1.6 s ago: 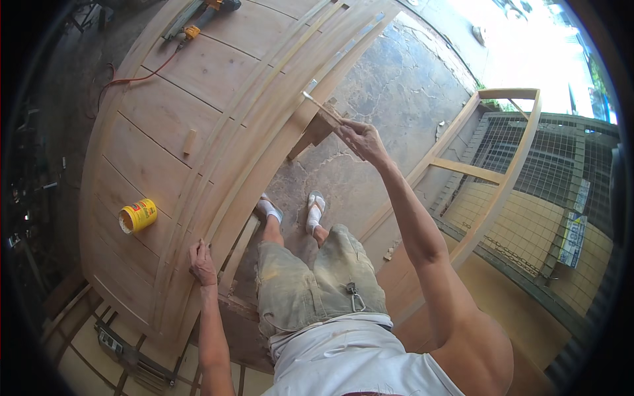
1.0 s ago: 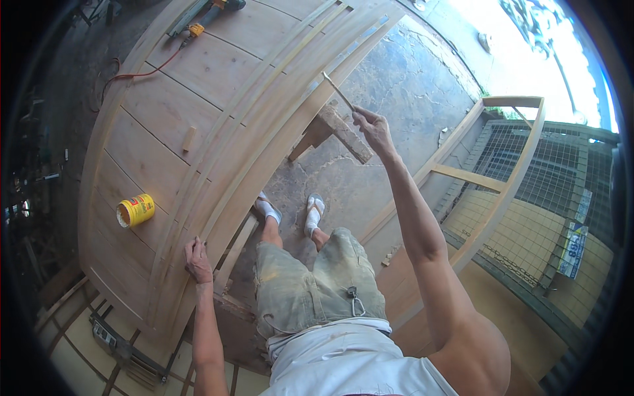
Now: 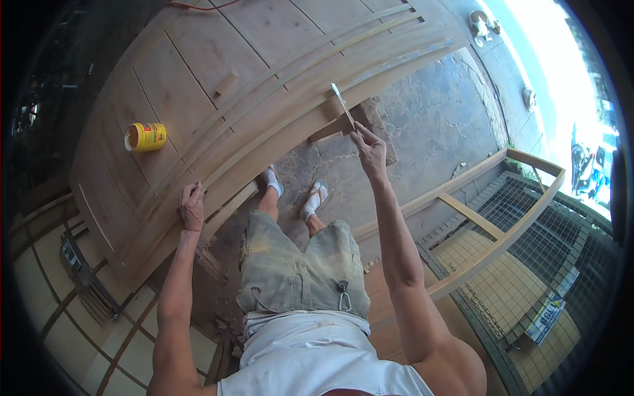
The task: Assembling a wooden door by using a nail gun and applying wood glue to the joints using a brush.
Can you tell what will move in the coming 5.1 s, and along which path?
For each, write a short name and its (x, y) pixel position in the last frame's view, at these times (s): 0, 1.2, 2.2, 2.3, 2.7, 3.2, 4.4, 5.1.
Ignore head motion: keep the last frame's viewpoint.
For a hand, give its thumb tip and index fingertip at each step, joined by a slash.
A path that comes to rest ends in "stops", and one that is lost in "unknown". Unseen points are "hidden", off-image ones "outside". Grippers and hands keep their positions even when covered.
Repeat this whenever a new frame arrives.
wooden glue brush stick: (344, 106) (300, 141) (285, 149) (290, 149) (283, 147) (288, 149) (273, 148) (254, 165)
right hand: (353, 134)/(355, 123) (314, 170)/(320, 155) (294, 178)/(301, 165) (300, 178)/(307, 166) (302, 184)/(296, 166) (301, 174)/(301, 164) (289, 177)/(288, 163) (271, 193)/(273, 180)

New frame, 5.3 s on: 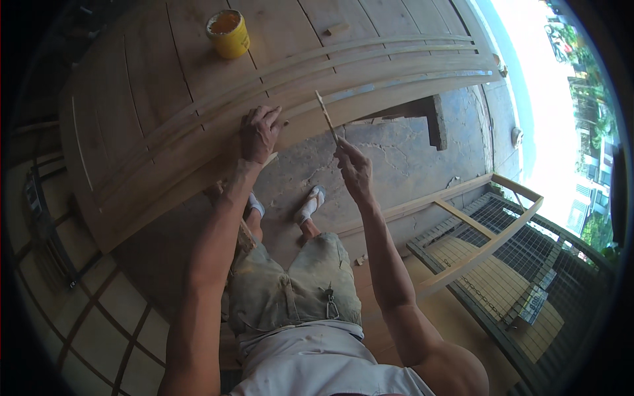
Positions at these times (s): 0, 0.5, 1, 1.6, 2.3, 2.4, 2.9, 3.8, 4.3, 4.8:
wooden glue brush stick: (327, 117) outside (276, 25) (318, 117) (330, 117) (329, 117) (300, 127) (316, 126) (278, 139) (273, 151)
left hand: (281, 123)/(279, 109) (248, 41)/(209, 15) (252, 38)/(230, 17) (202, 165)/(196, 147) (192, 171)/(192, 157) (192, 171)/(192, 157) (196, 171)/(196, 160) (178, 192)/(171, 175) (168, 190)/(169, 178) (168, 189)/(168, 177)
right hand: (341, 146)/(340, 134) (230, 14)/(232, 14) (267, 29)/(279, 27) (322, 140)/(323, 131) (335, 145)/(338, 135) (335, 143)/(338, 133) (307, 156)/(313, 145) (316, 153)/(321, 145) (277, 169)/(285, 158) (270, 178)/(280, 165)

